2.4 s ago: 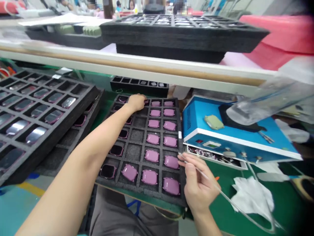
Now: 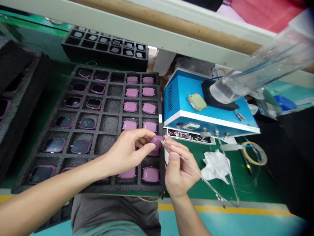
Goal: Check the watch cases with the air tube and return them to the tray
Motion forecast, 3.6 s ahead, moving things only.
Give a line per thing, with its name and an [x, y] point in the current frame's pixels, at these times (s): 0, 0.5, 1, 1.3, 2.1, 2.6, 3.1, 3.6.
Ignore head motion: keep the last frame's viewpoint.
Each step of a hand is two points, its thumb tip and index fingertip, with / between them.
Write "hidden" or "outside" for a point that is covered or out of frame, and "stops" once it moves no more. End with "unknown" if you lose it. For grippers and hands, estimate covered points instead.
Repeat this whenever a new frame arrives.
clear air tube: [205, 180] [206, 181] [206, 182] [207, 182] [209, 182] [208, 182] [213, 193] [220, 200]
purple watch case: [156, 142] [158, 142] [158, 143] [157, 144] [158, 143] [156, 143] [156, 139] [104, 153]
left hand: [156, 145]/[158, 146] [157, 144]/[159, 142] [157, 145]/[157, 142] [156, 144]/[157, 142] [157, 144]/[158, 142] [157, 143]/[158, 142] [145, 140]/[151, 137] [85, 159]/[95, 154]
right hand: [171, 152]/[168, 149] [170, 151]/[167, 146] [169, 151]/[166, 146] [168, 152]/[166, 147] [169, 150]/[166, 145] [169, 151]/[165, 146] [172, 156]/[168, 152] [172, 161]/[166, 155]

